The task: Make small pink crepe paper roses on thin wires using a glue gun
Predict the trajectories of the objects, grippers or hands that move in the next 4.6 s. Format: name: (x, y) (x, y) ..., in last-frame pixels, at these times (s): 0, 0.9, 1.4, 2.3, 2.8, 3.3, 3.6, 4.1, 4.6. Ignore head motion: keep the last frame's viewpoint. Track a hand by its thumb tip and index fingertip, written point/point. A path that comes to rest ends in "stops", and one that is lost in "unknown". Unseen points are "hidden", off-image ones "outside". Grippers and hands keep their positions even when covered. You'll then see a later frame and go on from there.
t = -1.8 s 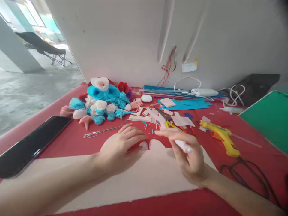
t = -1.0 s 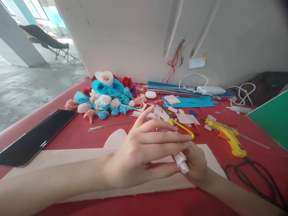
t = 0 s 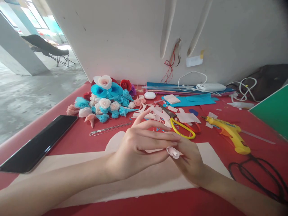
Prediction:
small pink paper rosebud on wire: (173, 152) (188, 114) (169, 146) (169, 127) (173, 130) (177, 125) (177, 124) (179, 125) (177, 124)
pink crepe paper petal: (162, 143) (162, 143) (151, 149) (170, 116) (186, 124) (176, 122) (175, 121) (176, 122) (180, 125)
left hand: (173, 148)/(179, 149) (144, 124)/(155, 117) (148, 144)/(152, 147) (164, 116)/(167, 118) (176, 124)/(196, 123) (179, 132)/(191, 124) (181, 132)/(186, 127) (184, 135)/(183, 127) (177, 131)/(183, 119)
right hand: (169, 146)/(162, 153) (179, 126)/(171, 131) (161, 131)/(159, 140) (170, 135)/(162, 145) (173, 139)/(165, 146) (176, 137)/(169, 152) (175, 136)/(168, 150) (175, 138)/(171, 157) (172, 138)/(162, 148)

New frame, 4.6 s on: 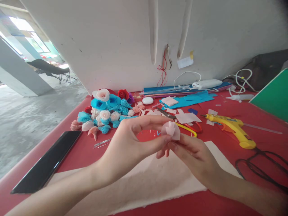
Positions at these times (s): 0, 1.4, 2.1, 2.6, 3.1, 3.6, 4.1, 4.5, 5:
small pink paper rosebud on wire: (171, 129) (172, 129) (170, 126) (168, 124) (168, 125) (166, 126) stops
pink crepe paper petal: (170, 131) (175, 130) (175, 126) (174, 123) (174, 124) (172, 126) (172, 125) (172, 125) (173, 127)
left hand: (171, 136)/(175, 125) (171, 136)/(176, 120) (170, 133)/(175, 135) (168, 130)/(175, 137) (170, 137)/(172, 116) (169, 135)/(169, 117) (169, 134)/(167, 118) (165, 135)/(166, 118) (164, 136)/(167, 118)
right hand: (168, 143)/(160, 154) (170, 141)/(166, 148) (168, 136)/(163, 145) (169, 133)/(165, 139) (172, 131)/(170, 141) (170, 136)/(168, 144) (170, 138)/(167, 143) (168, 138)/(166, 146) (169, 139)/(166, 146)

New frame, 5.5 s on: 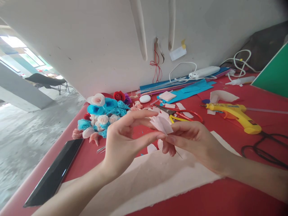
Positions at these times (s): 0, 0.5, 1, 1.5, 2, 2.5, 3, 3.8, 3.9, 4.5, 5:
small pink paper rosebud on wire: (160, 124) (160, 124) (160, 128) (161, 132) (160, 140) (160, 147) (160, 149) (167, 151) (167, 152) (164, 151) (162, 150)
pink crepe paper petal: (163, 125) (163, 125) (164, 128) (164, 132) (162, 137) (163, 145) (164, 148) (169, 150) (169, 151) (167, 151) (165, 150)
left hand: (163, 135)/(159, 115) (168, 138)/(160, 116) (167, 141)/(159, 118) (169, 146)/(165, 121) (160, 146)/(172, 122) (157, 143)/(176, 138) (163, 147)/(173, 136) (165, 157)/(167, 159) (164, 153)/(165, 154) (161, 150)/(165, 155) (159, 149)/(162, 153)
right hand: (165, 137)/(160, 142) (166, 139)/(162, 144) (166, 141)/(164, 151) (166, 141)/(165, 150) (169, 146)/(167, 153) (171, 152)/(172, 158) (171, 156)/(171, 158) (171, 156)/(174, 157) (171, 155)/(173, 156) (176, 157)/(166, 157) (174, 159)/(166, 153)

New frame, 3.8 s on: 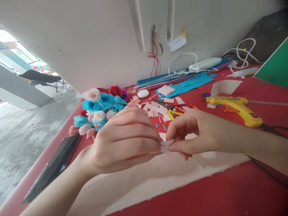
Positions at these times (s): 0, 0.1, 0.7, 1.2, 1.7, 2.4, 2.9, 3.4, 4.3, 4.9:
small pink paper rosebud on wire: (163, 147) (163, 148) (161, 147) (159, 145) (158, 140) (155, 132) (156, 131) (155, 130) stops
pink crepe paper petal: (166, 146) (166, 146) (163, 147) (161, 145) (161, 139) (159, 132) (160, 130) (159, 129) stops
yellow hot glue gun: (237, 106) (237, 106) (237, 106) (237, 106) (237, 106) (240, 100) (248, 97) (251, 87) (235, 101) (234, 101)
left hand: (161, 154)/(163, 155) (160, 148)/(161, 150) (157, 146)/(161, 150) (155, 145)/(158, 149) (156, 143)/(157, 147) (156, 132)/(159, 138) (156, 129)/(159, 137) (155, 129)/(161, 133) (157, 128)/(160, 132) (156, 126)/(160, 129)
right hand: (168, 151)/(171, 153) (167, 151)/(170, 152) (173, 152)/(163, 153) (171, 155)/(163, 149) (185, 94)/(182, 102) (246, 105)/(237, 106) (249, 104)/(248, 102) (246, 99)/(239, 92) (237, 99)/(226, 103) (230, 99)/(221, 102)

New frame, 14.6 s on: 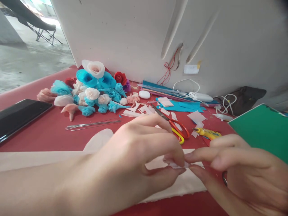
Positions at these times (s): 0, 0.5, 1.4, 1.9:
small pink paper rosebud on wire: (177, 164) (175, 160) (172, 157) (178, 165)
pink crepe paper petal: (183, 164) (181, 160) (177, 157) (184, 166)
left hand: (176, 158)/(181, 172) (170, 160)/(177, 170) (168, 158)/(167, 159) unknown
right hand: (195, 169)/(207, 168) (226, 127)/(227, 117) (191, 159)/(180, 159) (198, 178)/(187, 190)

